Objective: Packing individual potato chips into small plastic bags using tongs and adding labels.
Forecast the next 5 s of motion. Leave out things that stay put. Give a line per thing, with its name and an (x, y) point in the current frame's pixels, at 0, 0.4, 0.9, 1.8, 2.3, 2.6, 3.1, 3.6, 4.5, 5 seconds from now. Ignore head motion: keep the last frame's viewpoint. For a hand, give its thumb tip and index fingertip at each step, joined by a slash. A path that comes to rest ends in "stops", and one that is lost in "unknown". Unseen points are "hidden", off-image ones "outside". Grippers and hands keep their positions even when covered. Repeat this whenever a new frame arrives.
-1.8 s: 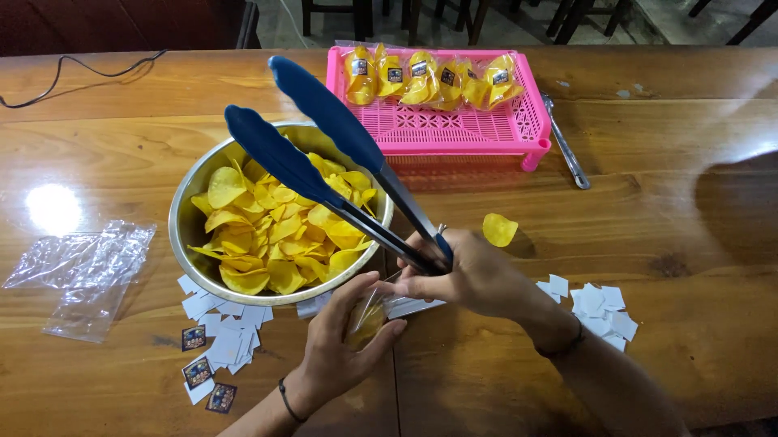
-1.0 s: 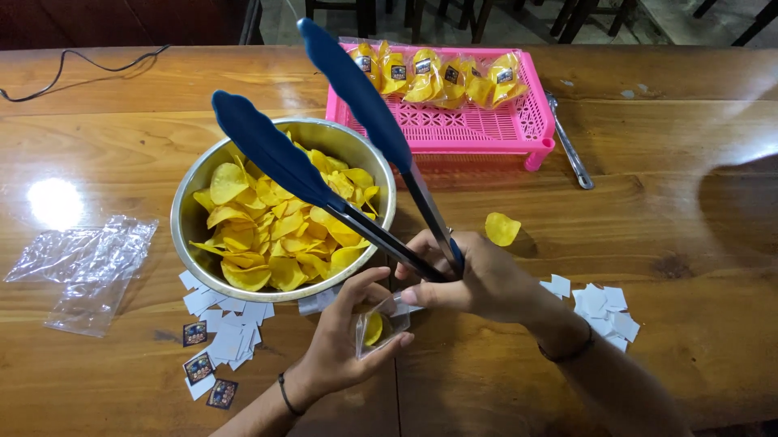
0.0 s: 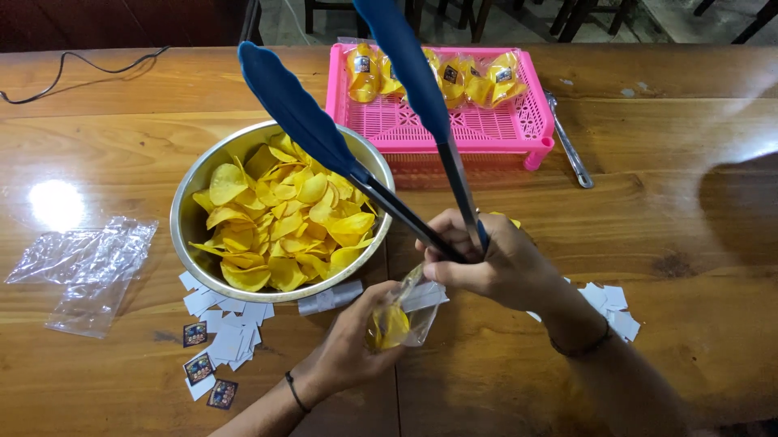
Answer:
blue-tipped metal tongs: (407, 164) (405, 168) (385, 173) (353, 166) (336, 134) (343, 128) (434, 139) (597, 180) (581, 251) (579, 265)
small clear plastic bag: (404, 316) (407, 315) (406, 318) (405, 316) (405, 316) (403, 313) (395, 301) (381, 297) (392, 308) (387, 316)
large yellow potato chip: (226, 183) (226, 183) (226, 183) (226, 183) (226, 183) (226, 183) (261, 162) (381, 190) (391, 314) (383, 319)
left hand: (406, 338)/(401, 288) (410, 347)/(399, 290) (411, 349)/(405, 294) (408, 347)/(402, 293) (406, 344)/(402, 294) (405, 344)/(399, 290) (410, 339)/(397, 282) (405, 336)/(401, 282) (412, 358)/(409, 287) (405, 361)/(408, 289)
right hand: (425, 275)/(419, 253) (451, 216)/(441, 179) (372, 179)/(390, 163) (344, 178)/(338, 142) (324, 154)/(331, 115) (336, 140)/(336, 122) (435, 154)/(443, 121) (596, 201)/(633, 159) (606, 246)/(596, 235) (596, 255)/(579, 250)

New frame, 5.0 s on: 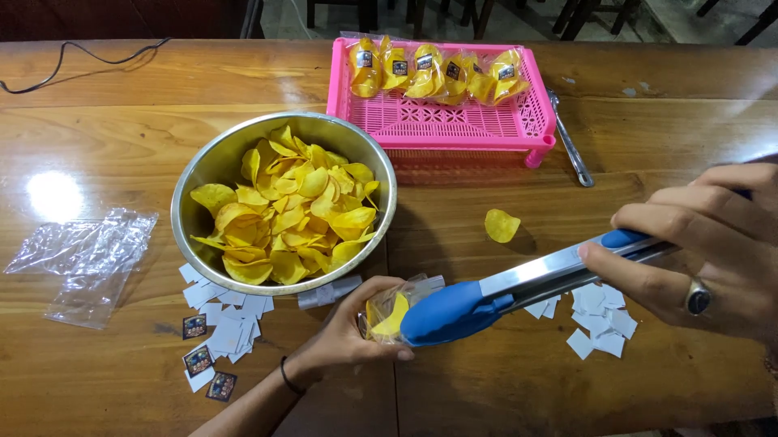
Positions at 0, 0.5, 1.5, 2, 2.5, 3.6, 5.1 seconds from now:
blue-tipped metal tongs: (583, 265) (584, 224) (399, 143) (421, 127) (400, 163) (404, 168) hidden
small clear plastic bag: (389, 313) (383, 305) (393, 298) (383, 293) (399, 297) (405, 312) (398, 289)
large yellow potato chip: (391, 316) (384, 310) (388, 300) (381, 310) (390, 309) (395, 326) (390, 304)
left hand: (406, 358)/(409, 286) (408, 340)/(403, 294) (408, 329)/(377, 259) (408, 332)/(382, 287) (402, 331)/(381, 275) (414, 349)/(398, 291) (406, 323)/(384, 274)
right hand: (600, 254)/(584, 250) (600, 254)/(612, 183) (391, 270)/(409, 264) (409, 247)/(420, 232) (410, 273)/(426, 256) (431, 210)/(414, 177) unknown

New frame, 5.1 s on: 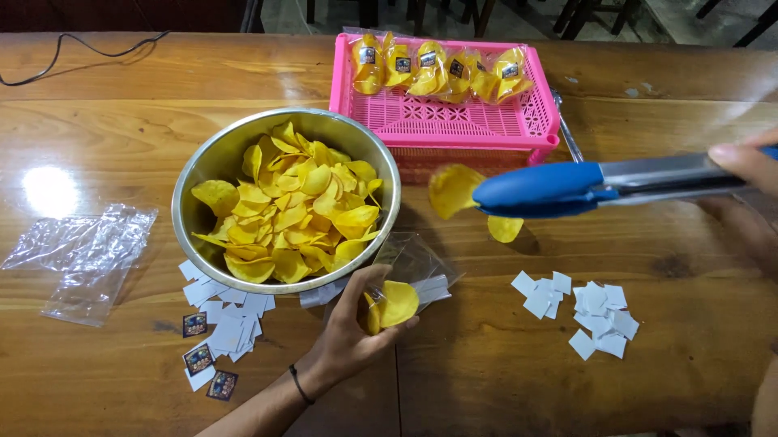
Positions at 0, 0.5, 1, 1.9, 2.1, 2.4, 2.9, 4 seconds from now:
blue-tipped metal tongs: hidden hidden (662, 216) (596, 226) (578, 220) (558, 201) (590, 162) (453, 197)
small clear plastic bag: (404, 289) (407, 288) (409, 289) (410, 304) (408, 308) (398, 318) (374, 303) (398, 336)
browned yellow potato chip: hidden hidden (449, 233) (408, 306) (398, 314) (394, 321) hidden hidden
left hand: (411, 323)/(390, 273) (413, 326)/(395, 272) (413, 328)/(395, 270) (418, 341)/(405, 275) (419, 345)/(406, 277) (421, 353)/(409, 286) (386, 314)/(396, 273) (414, 347)/(408, 304)

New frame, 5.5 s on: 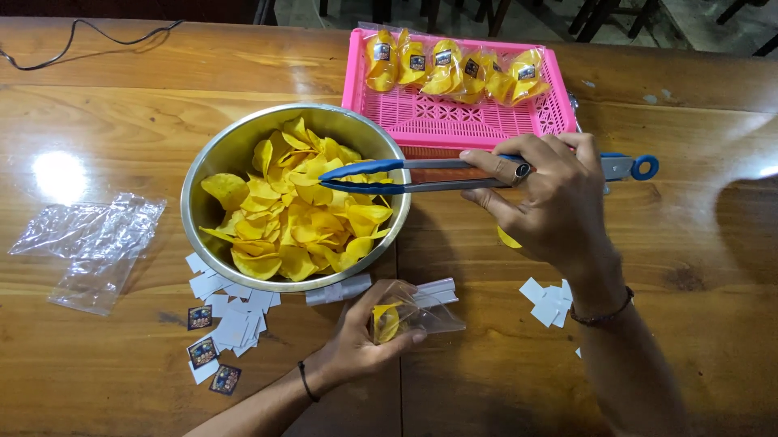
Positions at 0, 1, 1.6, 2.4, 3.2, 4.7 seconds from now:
blue-tipped metal tongs: (480, 174) (617, 203) (600, 215) (578, 224) (544, 219) (426, 214)
small clear plastic bag: (405, 316) (391, 291) (391, 293) (383, 331) (382, 338) (381, 327)
curled yellow potato chip: (314, 186) (423, 237) (415, 262) (416, 302) (393, 312) (389, 304)
left hand: (423, 334)/(416, 294) (409, 313)/(392, 274) (413, 318)/(395, 271) (380, 329)/(424, 294) (389, 342)/(413, 304) (396, 337)/(414, 302)
right hand: (467, 189)/(470, 157) (639, 216)/(639, 173) (611, 229)/(604, 185) (597, 242)/(580, 205) (549, 241)/(528, 199) (446, 268)/(442, 164)

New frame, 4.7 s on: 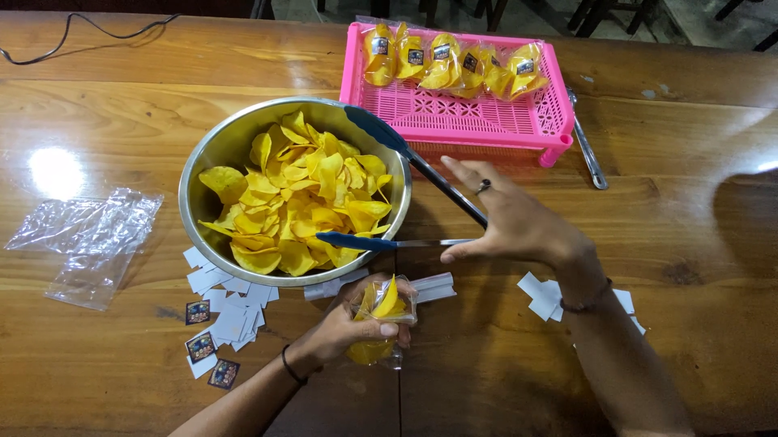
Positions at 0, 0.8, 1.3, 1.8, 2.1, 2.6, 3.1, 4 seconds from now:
small clear plastic bag: (381, 322) (415, 317) (418, 307) (420, 313) (418, 319) (403, 322) (402, 322) (413, 328)
curled yellow potato chip: (388, 299) (406, 288) (410, 286) (417, 290) (423, 303) hidden hidden hidden
left hand: (395, 332)/(413, 296) (413, 337)/(411, 274) (400, 318)/(387, 276) (389, 305)/(406, 298) (387, 312)/(391, 303) (378, 321)/(381, 313) (369, 319)/(378, 313) (421, 330)/(405, 267)
right hand: (445, 263)/(441, 159) (425, 299)/(422, 301) (437, 294)/(435, 292) (434, 298)/(431, 301) (442, 301)/(444, 304) (436, 307)/(442, 308) (444, 285)/(438, 291) (432, 288)/(438, 285)

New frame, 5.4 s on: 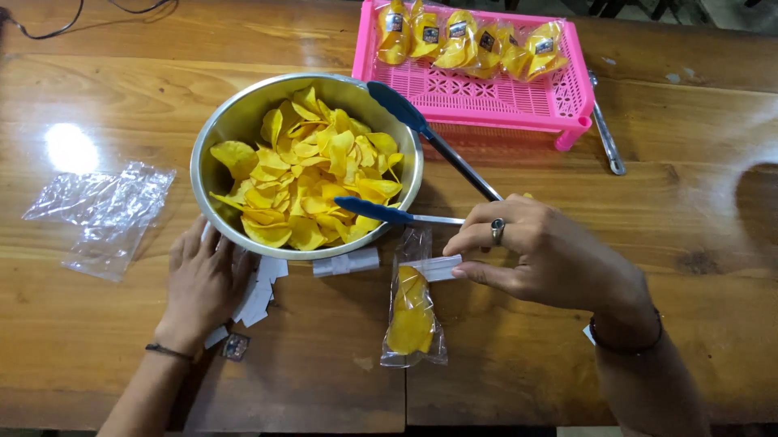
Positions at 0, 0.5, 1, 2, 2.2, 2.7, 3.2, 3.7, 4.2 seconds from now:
left hand: (252, 255)/(237, 220) (255, 272)/(234, 239) (247, 247)/(225, 255) (240, 243)/(226, 252) (235, 240)/(219, 256) (229, 264)/(218, 285) (305, 382)/(340, 335) (402, 320)/(440, 284) (483, 227)/(444, 233)
right hand: (456, 275)/(447, 261) (459, 275)/(451, 260) (463, 278)/(453, 262) (462, 277)/(451, 261) (464, 276)/(452, 262) (464, 275)/(452, 261) (407, 322)/(380, 281) (428, 310)/(401, 253) (457, 280)/(458, 233)

